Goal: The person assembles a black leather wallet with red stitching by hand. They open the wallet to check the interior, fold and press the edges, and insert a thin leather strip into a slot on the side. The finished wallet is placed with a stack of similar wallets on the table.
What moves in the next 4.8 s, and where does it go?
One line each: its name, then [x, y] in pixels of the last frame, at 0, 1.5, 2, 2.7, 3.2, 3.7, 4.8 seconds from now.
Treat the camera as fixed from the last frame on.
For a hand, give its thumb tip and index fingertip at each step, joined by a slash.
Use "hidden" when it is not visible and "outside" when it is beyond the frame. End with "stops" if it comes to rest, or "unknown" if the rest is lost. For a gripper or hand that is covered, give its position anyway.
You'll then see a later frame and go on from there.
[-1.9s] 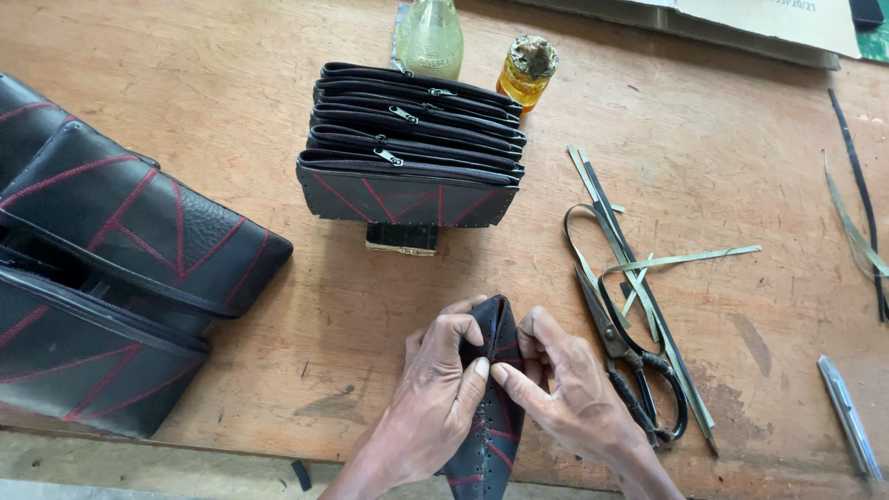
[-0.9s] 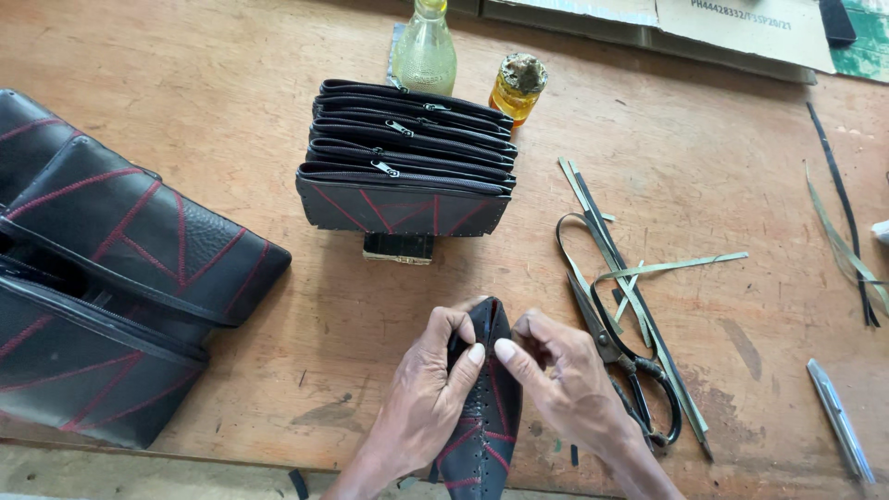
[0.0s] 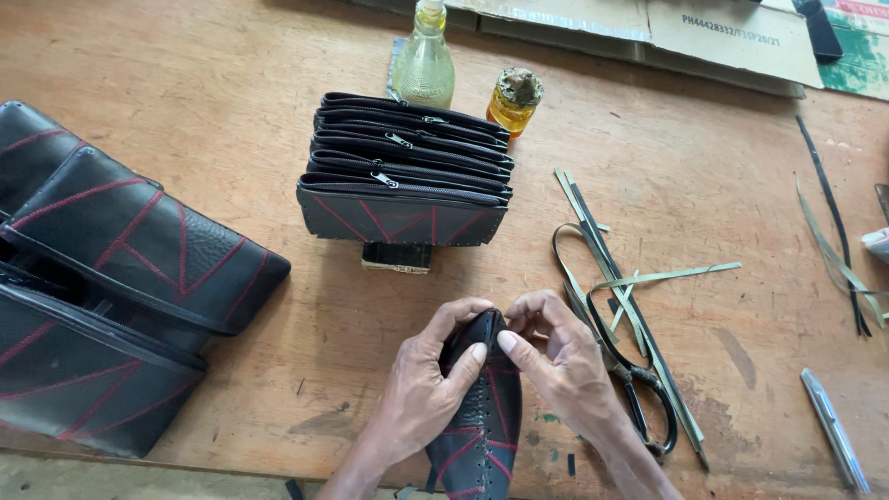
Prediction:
black leather wallet with red stitching and punched edges: [481, 415] [485, 415] [482, 416] [497, 417] [501, 426] [491, 415] [502, 361]
left hand: [484, 347]/[485, 305] [483, 330]/[479, 332] [482, 329]/[484, 320] [497, 385]/[482, 311] [498, 395]/[480, 322] [488, 358]/[465, 319] [504, 396]/[496, 322]
right hand: [501, 342]/[509, 330] [502, 332]/[503, 323] [502, 326]/[515, 299] [495, 337]/[510, 341] [502, 384]/[526, 380] [518, 409]/[522, 365] [545, 402]/[533, 336]

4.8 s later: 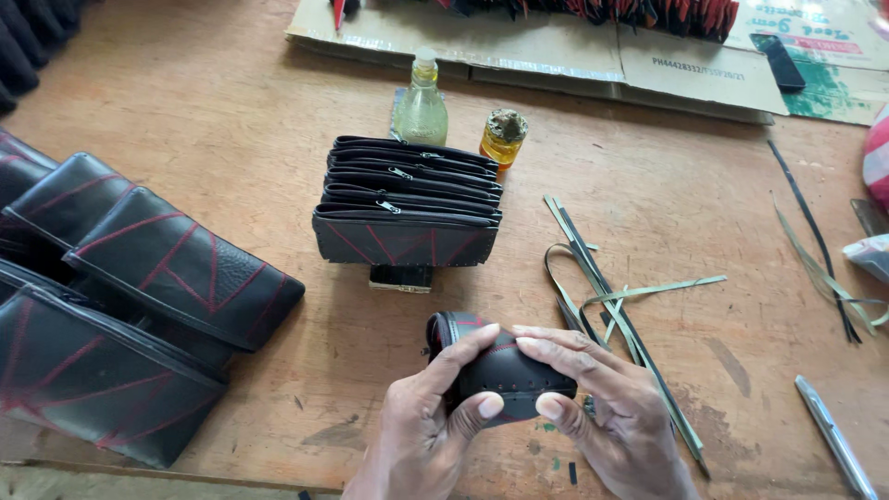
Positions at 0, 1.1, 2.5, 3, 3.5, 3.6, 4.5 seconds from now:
black leather wallet with red stitching and punched edges: [497, 367] [476, 343] [484, 347] [483, 345] [489, 341] [484, 345] [488, 354]
left hand: [500, 399]/[490, 331] [482, 399]/[464, 341] [483, 418]/[461, 346] [477, 422]/[459, 353] [475, 402]/[461, 347] [472, 411]/[460, 351] [480, 438]/[455, 380]
right hand: [537, 402]/[525, 343] [484, 409]/[488, 338] [505, 415]/[496, 378] [495, 421]/[495, 385] [488, 399]/[492, 376] [497, 407]/[501, 384] [492, 439]/[496, 411]

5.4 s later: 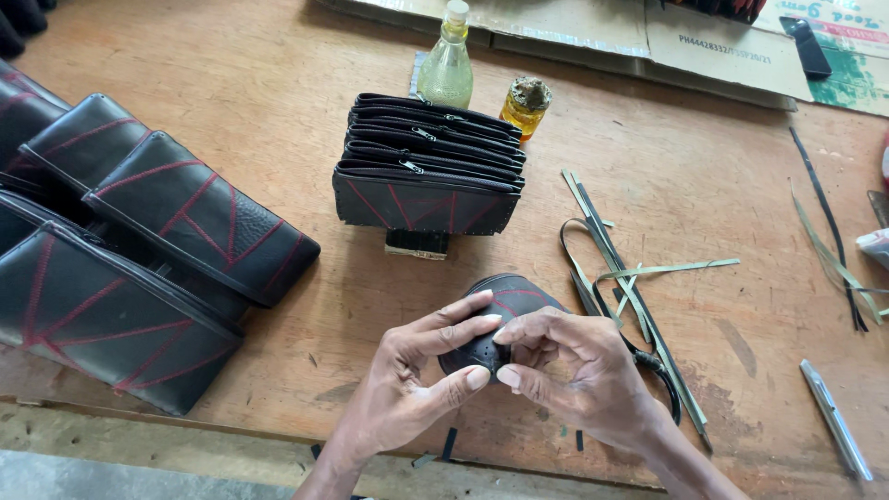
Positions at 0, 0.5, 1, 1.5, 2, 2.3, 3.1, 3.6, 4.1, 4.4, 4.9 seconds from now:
black leather wallet with red stitching and punched edges: [500, 319] [500, 320] [499, 323] [511, 340] [551, 319] [481, 315] [476, 319] [478, 321] [477, 321] [478, 321] [481, 315]
left hand: [485, 378]/[493, 320] [478, 380]/[498, 332] [485, 371]/[505, 327] [494, 401]/[480, 340] [486, 373]/[445, 300] [480, 340]/[470, 282] [446, 392]/[421, 344] [456, 393]/[423, 343] [460, 391]/[427, 340] [459, 396]/[429, 345] [475, 387]/[442, 345]
right hand: [506, 377]/[504, 342] [510, 375]/[508, 354] [524, 365]/[511, 344] [536, 413]/[546, 395] [538, 361]/[556, 292] [495, 369]/[507, 289] [458, 404]/[459, 353] [484, 396]/[472, 365] [486, 397]/[477, 366] [485, 397]/[474, 368] [491, 387]/[479, 358]

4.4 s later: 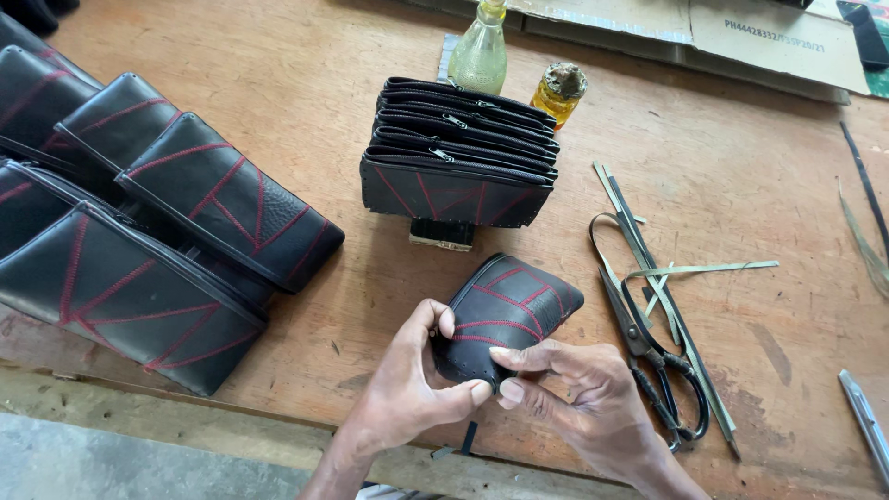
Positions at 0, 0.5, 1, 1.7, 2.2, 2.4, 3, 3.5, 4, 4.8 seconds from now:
black leather wallet with red stitching and punched edges: [503, 315] [507, 310] [504, 312] [510, 323] [510, 329] [512, 328] [501, 317] [517, 305] [519, 304] [517, 378]
left hand: [482, 392]/[452, 338] [498, 383]/[465, 339] [497, 381]/[474, 315] [503, 400]/[491, 331] [504, 410]/[490, 339] [501, 412]/[489, 343] [489, 393]/[482, 319] [500, 365]/[509, 314] [495, 361]/[507, 313] [530, 365]/[515, 291]
right hand: [508, 393]/[498, 364] [515, 384]/[503, 354] [519, 380]/[505, 343] [536, 395]/[527, 375] [528, 404]/[530, 384] [523, 408]/[525, 385] [526, 385]/[508, 341] [518, 379]/[523, 329] [531, 368]/[522, 330] [532, 357]/[517, 317]

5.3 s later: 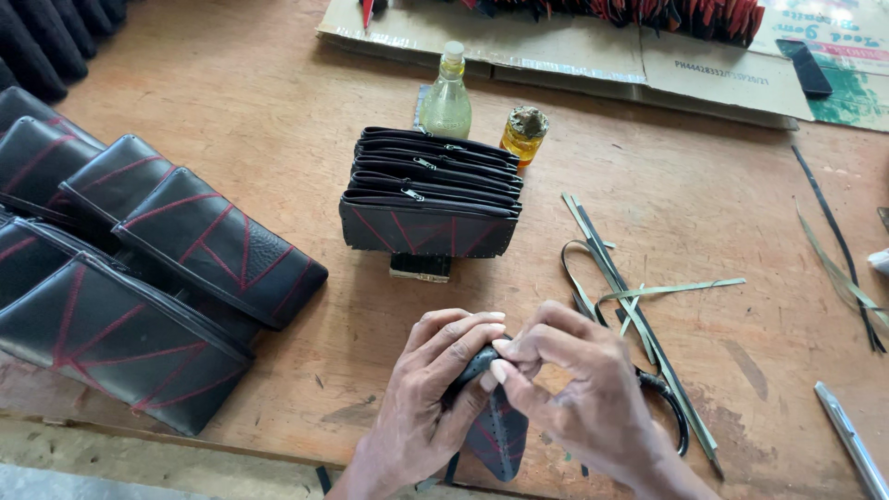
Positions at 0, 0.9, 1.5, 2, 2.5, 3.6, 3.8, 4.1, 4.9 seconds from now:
black leather wallet with red stitching and punched edges: [492, 412] [497, 382] [518, 398] [518, 398] [518, 398] [518, 398] [518, 398] [518, 398] [488, 399]
thin black and pale green leather strip: [635, 293] [635, 293] [644, 297] [684, 356] [735, 382] [744, 381] [744, 425] [686, 432] [547, 434]
left hand: [500, 376]/[496, 321] [487, 328]/[476, 291] [545, 348]/[559, 309] [542, 354]/[574, 306] [654, 388]/[659, 310] [623, 356]/[595, 362] [581, 389]/[574, 382] [479, 307]/[476, 290] [466, 374]/[463, 322]
right hand: [497, 374]/[502, 363] [639, 339]/[605, 326] [628, 319]/[598, 304] [698, 375]/[692, 371] [732, 413]/[726, 395] [886, 491]/[848, 472] outside/[862, 498] [799, 475]/[783, 410] [533, 370]/[514, 360]

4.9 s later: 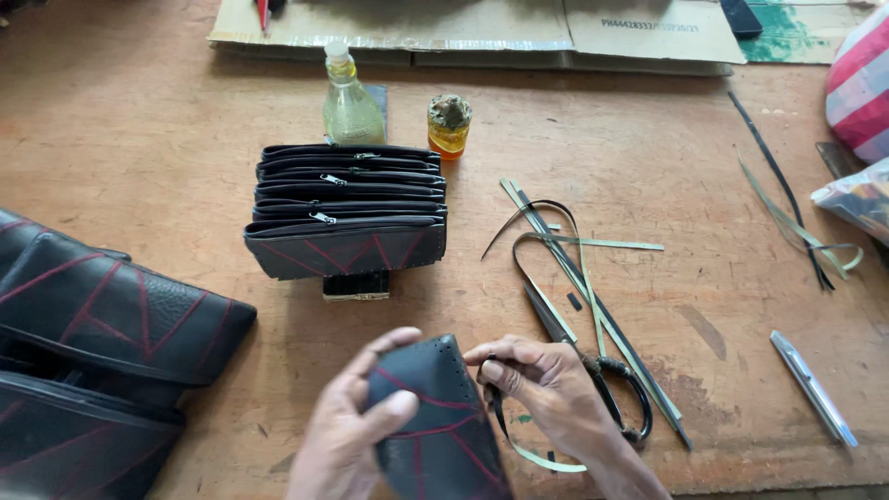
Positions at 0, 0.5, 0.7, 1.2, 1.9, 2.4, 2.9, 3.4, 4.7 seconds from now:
black leather wallet with red stitching and punched edges: [433, 419] [364, 385] [372, 392] [388, 401] [428, 374] [420, 389] [420, 374] [413, 373] [423, 355]
thin black and pale green leather strip: [506, 437] [585, 450] [538, 412] [450, 442] [515, 389] [478, 464] [484, 445] [472, 455] [493, 442]
left hand: [408, 397]/[409, 334] [311, 415]/[339, 370] [315, 422]/[336, 376] [322, 426]/[346, 391] [424, 416]/[421, 375] [413, 452]/[437, 384] [444, 431]/[455, 371] [434, 419]/[446, 356] [457, 402]/[469, 338]
right hand: [487, 371]/[468, 363] [703, 400]/[685, 372] [676, 418]/[654, 393] [542, 345]/[535, 334] [580, 497]/[555, 470] [491, 458]/[470, 443] [529, 439]/[508, 380] [475, 420]/[478, 398] [490, 386]/[510, 368]

